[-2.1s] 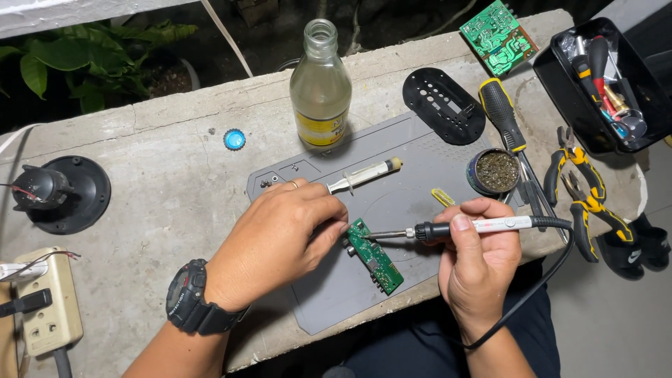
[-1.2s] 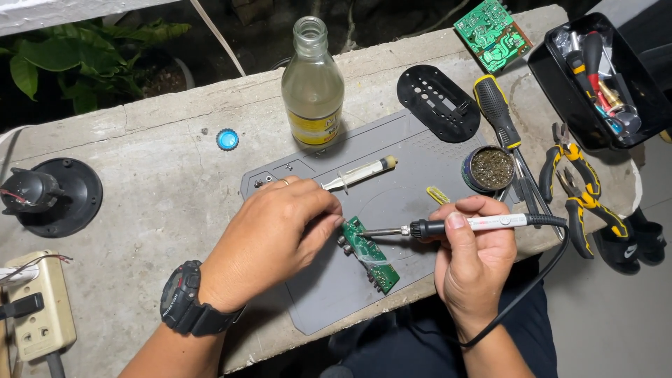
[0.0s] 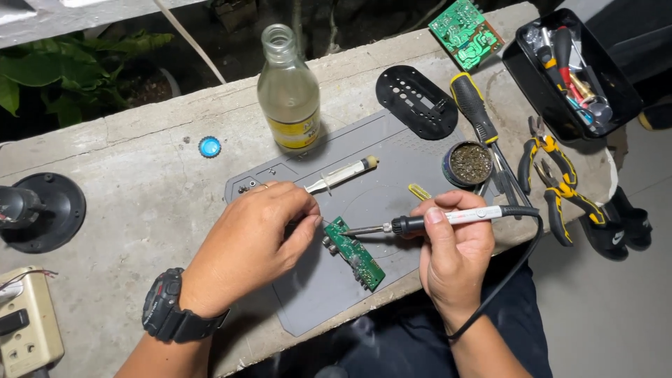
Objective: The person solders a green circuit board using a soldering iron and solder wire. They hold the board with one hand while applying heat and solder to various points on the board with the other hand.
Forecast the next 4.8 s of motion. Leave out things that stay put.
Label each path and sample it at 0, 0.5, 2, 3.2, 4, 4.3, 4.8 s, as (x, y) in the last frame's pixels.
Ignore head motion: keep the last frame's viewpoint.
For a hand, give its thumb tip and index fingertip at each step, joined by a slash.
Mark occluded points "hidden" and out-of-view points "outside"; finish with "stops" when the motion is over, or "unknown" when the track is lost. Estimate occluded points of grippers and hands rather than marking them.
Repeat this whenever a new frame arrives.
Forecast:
right hand: (435, 211)/(443, 201) (437, 211)/(444, 202) (432, 212)/(441, 201) (442, 209)/(449, 200) (441, 209)/(449, 200) (449, 207)/(454, 199) (441, 209)/(448, 200)

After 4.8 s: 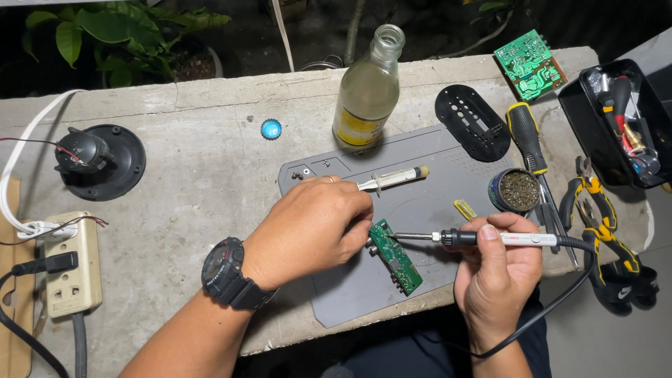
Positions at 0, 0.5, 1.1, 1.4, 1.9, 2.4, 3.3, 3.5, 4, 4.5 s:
white and black soldering iron: (476, 238) (476, 238) (483, 240) (527, 258) (585, 292) (580, 300) (507, 269) (505, 268) (502, 268) (498, 268)
narrow green circuit board: (395, 257) (395, 257) (395, 257) (395, 257) (398, 244) (401, 230) (391, 252) stops
left hand: (359, 222)/(353, 227) (359, 221)/(353, 227) (360, 205)/(352, 213) (396, 232)/(400, 216) (419, 270)/(435, 263) (405, 217)/(401, 201) (366, 237)/(379, 225) (361, 244)/(381, 225) stops
right hand: (489, 228)/(496, 221) (490, 228)/(497, 221) (499, 231)/(505, 225) (540, 261)/(549, 256) (599, 293)/(596, 287) (598, 302)/(598, 300) (522, 253)/(524, 245) (521, 253)/(523, 245) (514, 254)/(518, 244) (510, 252)/(514, 244)

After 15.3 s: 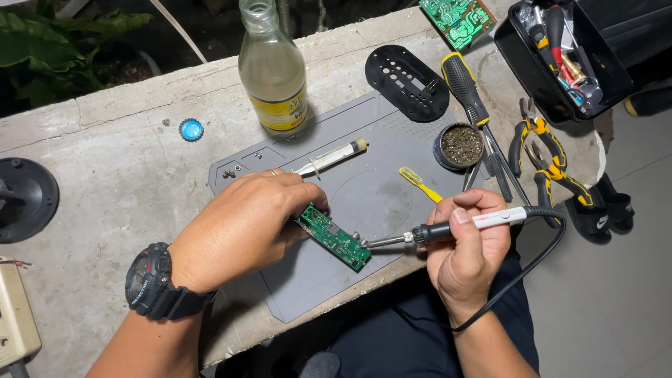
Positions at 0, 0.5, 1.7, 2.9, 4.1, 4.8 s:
white and black soldering iron: (446, 229) (446, 230) (439, 225) (437, 224) (427, 222) (428, 221)
right hand: (458, 212)/(462, 201) (458, 212)/(461, 201) (448, 207)/(452, 200) (449, 208)/(452, 199) (435, 202)/(442, 191) (437, 201)/(441, 190)

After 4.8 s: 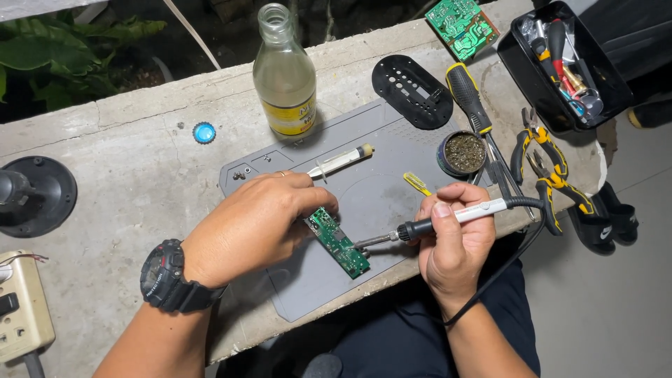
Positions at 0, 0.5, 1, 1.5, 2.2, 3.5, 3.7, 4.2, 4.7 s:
white and black soldering iron: (432, 225) (442, 225) (459, 233) (446, 230) (445, 229) (454, 228) (452, 230) stops
narrow green circuit board: (338, 243) (339, 243) (345, 225) stops
left hand: (314, 228)/(329, 215) (310, 232)/(326, 217) (334, 270)/(312, 230) (330, 269)/(309, 231) (331, 269)/(310, 231) (323, 270)/(309, 229) stops
right hand: (440, 205)/(445, 195) (455, 209)/(459, 200) (478, 224)/(481, 216) (462, 219)/(467, 216) (459, 220)/(464, 215) (474, 217)/(477, 212) (469, 218)/(471, 214) (465, 217)/(467, 213) (464, 216)/(466, 213)

